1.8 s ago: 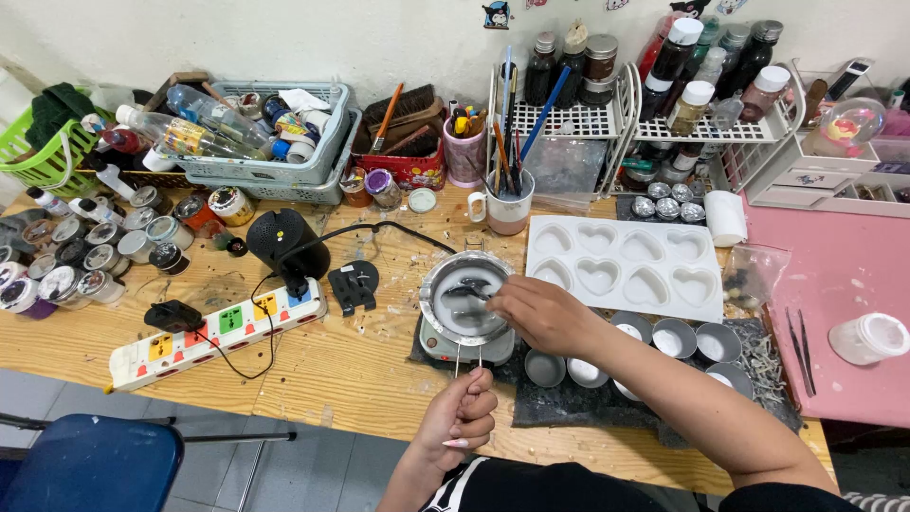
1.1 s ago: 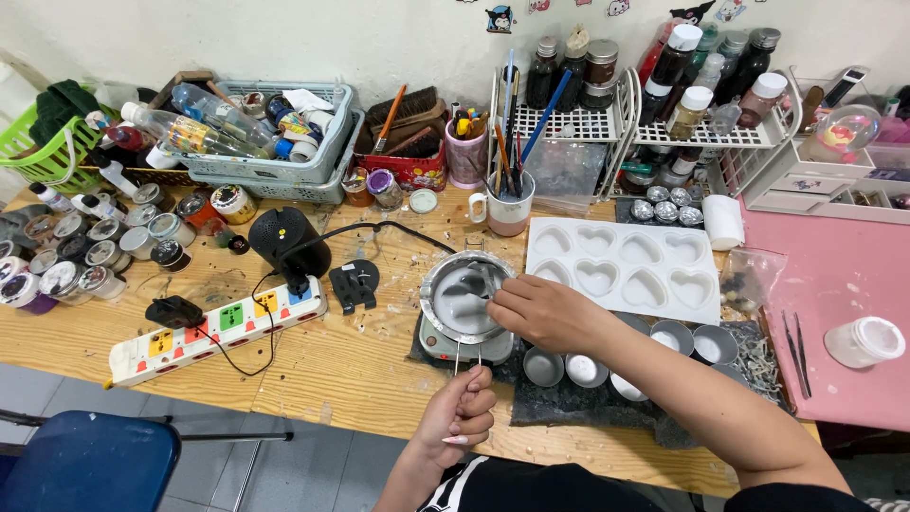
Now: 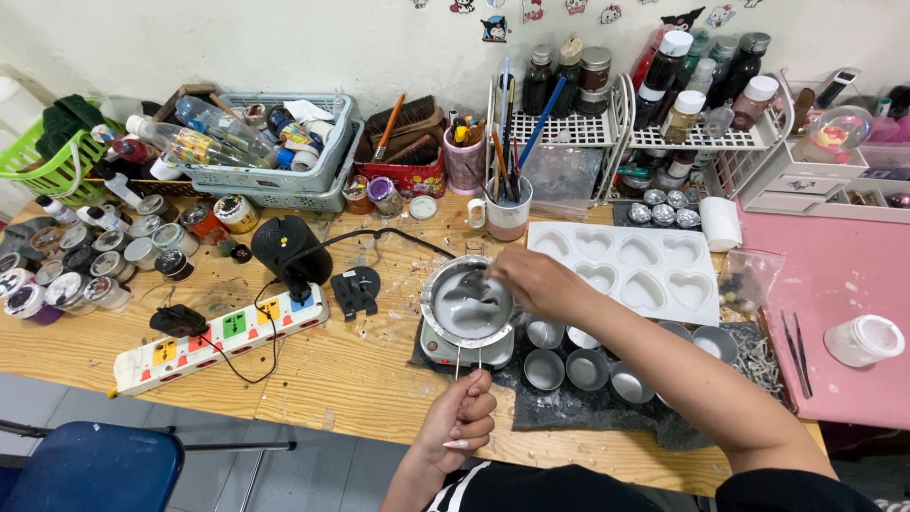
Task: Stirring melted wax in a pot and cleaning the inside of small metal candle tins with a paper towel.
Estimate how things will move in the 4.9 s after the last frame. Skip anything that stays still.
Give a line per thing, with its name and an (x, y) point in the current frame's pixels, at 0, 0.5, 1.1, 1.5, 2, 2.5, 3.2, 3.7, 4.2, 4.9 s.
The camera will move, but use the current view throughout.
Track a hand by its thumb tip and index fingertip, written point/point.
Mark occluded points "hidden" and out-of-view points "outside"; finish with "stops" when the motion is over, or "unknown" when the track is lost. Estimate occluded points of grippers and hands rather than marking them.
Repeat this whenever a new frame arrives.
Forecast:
metal stirring spoon: (486, 280) (487, 285) (492, 285) (477, 323) (492, 300) (486, 292) (507, 291) (485, 321) (488, 315) (493, 311)
right hand: (495, 280)/(492, 276) (509, 314)/(501, 302) (509, 298)/(506, 290) (514, 359)/(495, 345) (508, 323)/(498, 313) (503, 322)/(497, 311) (527, 283)/(520, 286) (515, 360)/(503, 351) (513, 348)/(501, 340) (518, 341)/(504, 331)

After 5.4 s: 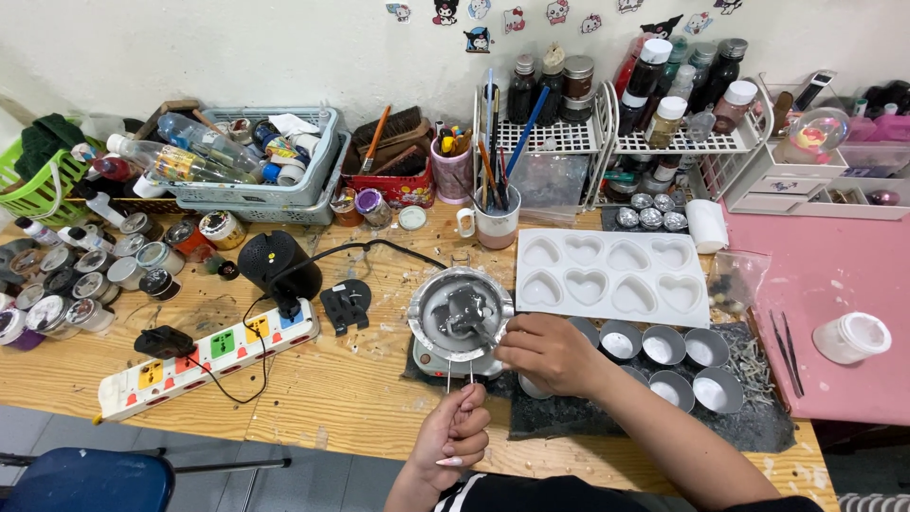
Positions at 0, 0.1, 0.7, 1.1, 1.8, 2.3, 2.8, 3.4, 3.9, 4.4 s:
right hand: (510, 360)/(499, 351) (501, 357)/(495, 346) (501, 353)/(495, 339) (504, 369)/(494, 352) (512, 368)/(505, 357) (501, 371)/(497, 357) (505, 377)/(497, 363) (500, 358)/(498, 345) (490, 372)/(487, 361) (489, 360)/(486, 349)

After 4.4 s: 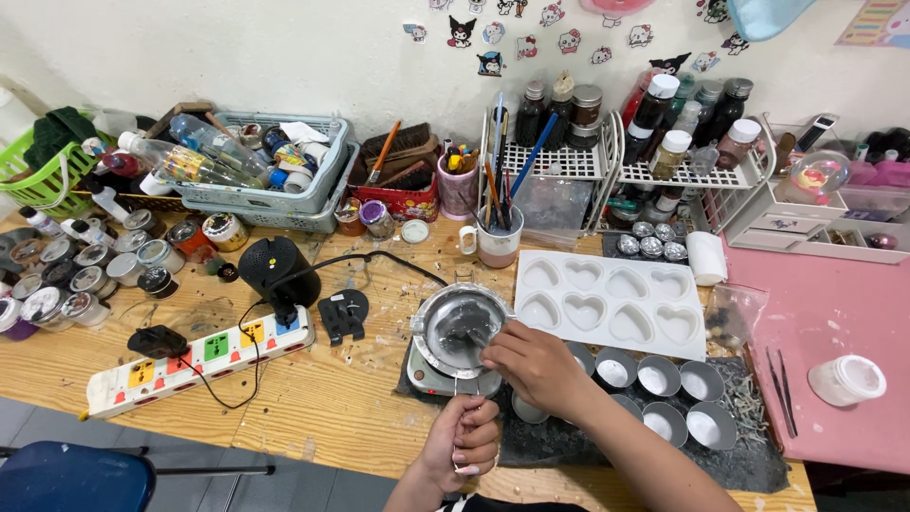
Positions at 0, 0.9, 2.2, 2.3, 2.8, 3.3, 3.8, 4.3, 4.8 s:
metal stirring spoon: (479, 343) (492, 321) (495, 321) (499, 321) (507, 327) (514, 329) stops
left hand: (479, 395)/(462, 424) (479, 395)/(463, 423) (460, 393)/(461, 417) (454, 394)/(466, 417) (454, 460)/(491, 428) (590, 461)/(601, 441) (695, 379)/(692, 365) (684, 375)/(681, 360) (675, 373)/(673, 353)
right hand: (490, 369)/(489, 359) (499, 313)/(497, 316) (535, 348)/(516, 331) (537, 345)/(520, 329) (554, 362)/(535, 327) (686, 348)/(691, 320) (737, 327)/(771, 295) (758, 318)/(767, 303) (783, 329)/(779, 316)

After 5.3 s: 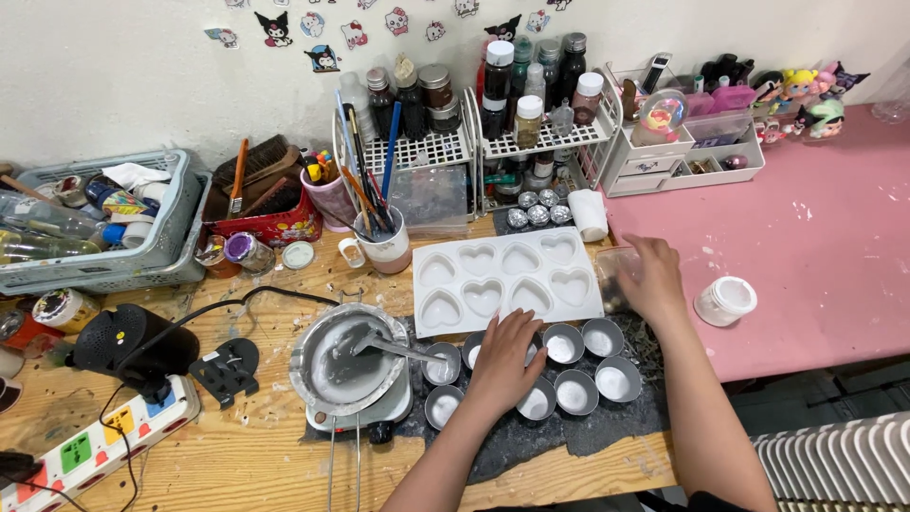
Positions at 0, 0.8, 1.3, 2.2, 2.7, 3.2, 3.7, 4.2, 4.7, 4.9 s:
white paper towel roll: (587, 215) (607, 213) (539, 295) (532, 304) (524, 306) (539, 303) (579, 290) (582, 291) (590, 296) (606, 293)
left hand: (543, 352)/(539, 322) (544, 354)/(535, 325) (524, 317)/(522, 299) (538, 321)/(528, 293) (500, 309)/(522, 297) (501, 319)/(513, 318) (495, 316)/(506, 312) (486, 311)/(505, 303) (510, 307)/(507, 303) (494, 302)/(491, 296)
right hand: (619, 273)/(625, 236) (603, 252)/(612, 224) (533, 327)/(549, 309) (533, 327)/(550, 279) (548, 307)/(535, 280) (542, 313)/(546, 276) (583, 289)/(571, 277) (581, 289)/(574, 272) (586, 291)/(581, 275) (624, 277)/(596, 273)

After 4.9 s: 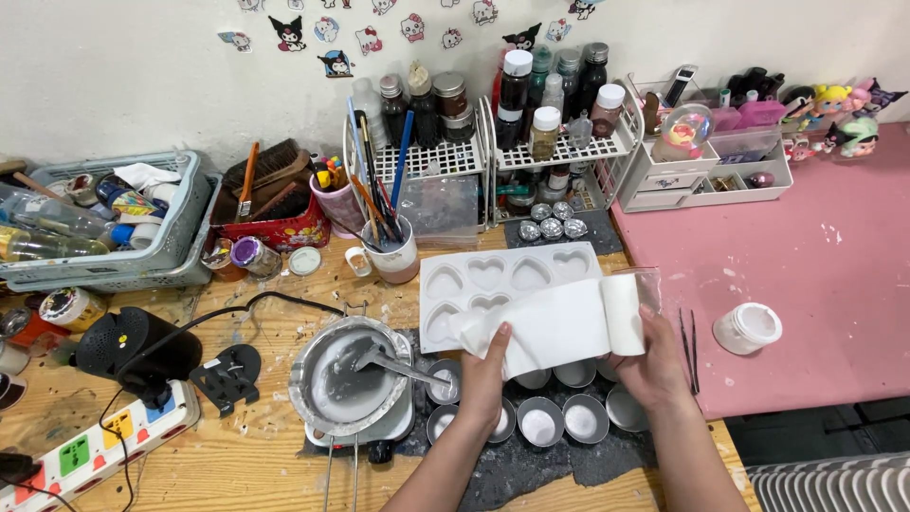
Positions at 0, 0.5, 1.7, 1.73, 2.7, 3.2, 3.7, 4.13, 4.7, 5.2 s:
white paper towel roll: (623, 314) (635, 310) (587, 327) (584, 327) (599, 319) (671, 294) (632, 296) (625, 286) (600, 253) (601, 255)
white paper towel sheet: (537, 329) (540, 321) (533, 332) (530, 334) (542, 347) (515, 345) (526, 344) (525, 346) (532, 349) (537, 350)
left hand: (505, 328)/(502, 320) (490, 324)/(499, 323) (528, 340)/(529, 330) (533, 342)/(529, 330) (547, 344)/(543, 341) (524, 334)/(520, 335) (523, 340)/(516, 333) (524, 343)/(526, 335) (523, 350)/(529, 340) (532, 351)/(533, 338)
right hand: (645, 307)/(615, 299) (644, 306)/(625, 295) (592, 326)/(587, 303) (590, 328)/(585, 304) (590, 321)/(588, 305) (648, 298)/(658, 287) (623, 300)/(632, 289) (611, 295)/(625, 272) (598, 273)/(616, 262) (541, 358)/(540, 329)

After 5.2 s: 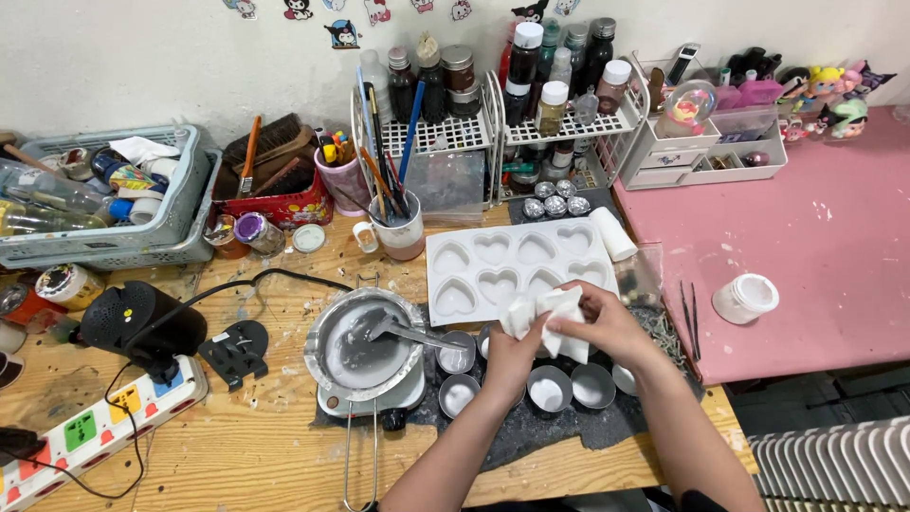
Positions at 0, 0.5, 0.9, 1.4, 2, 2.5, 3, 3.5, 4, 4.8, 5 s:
white paper towel sheet: (549, 320) (538, 300) (544, 295) (612, 273) (612, 279) (550, 317) (475, 411) (470, 406) (473, 409) (471, 402) (475, 398)
left hand: (545, 320)/(545, 310) (532, 308)/(529, 286) (569, 338)/(538, 279) (576, 342)/(576, 310) (482, 427)/(469, 402) (458, 425)/(452, 415) (455, 431)/(428, 399) (454, 433)/(430, 404) (473, 455)/(451, 423) (498, 459)/(467, 411) (501, 458)/(466, 412)
right hand: (553, 327)/(552, 300) (564, 315)/(558, 301) (569, 312)/(564, 288) (629, 270)/(618, 256) (621, 276)/(609, 261) (563, 305)/(554, 299) (481, 429)/(464, 394) (484, 416)/(463, 403) (474, 421)/(468, 404) (477, 414)/(466, 400) (477, 407)/(468, 396)

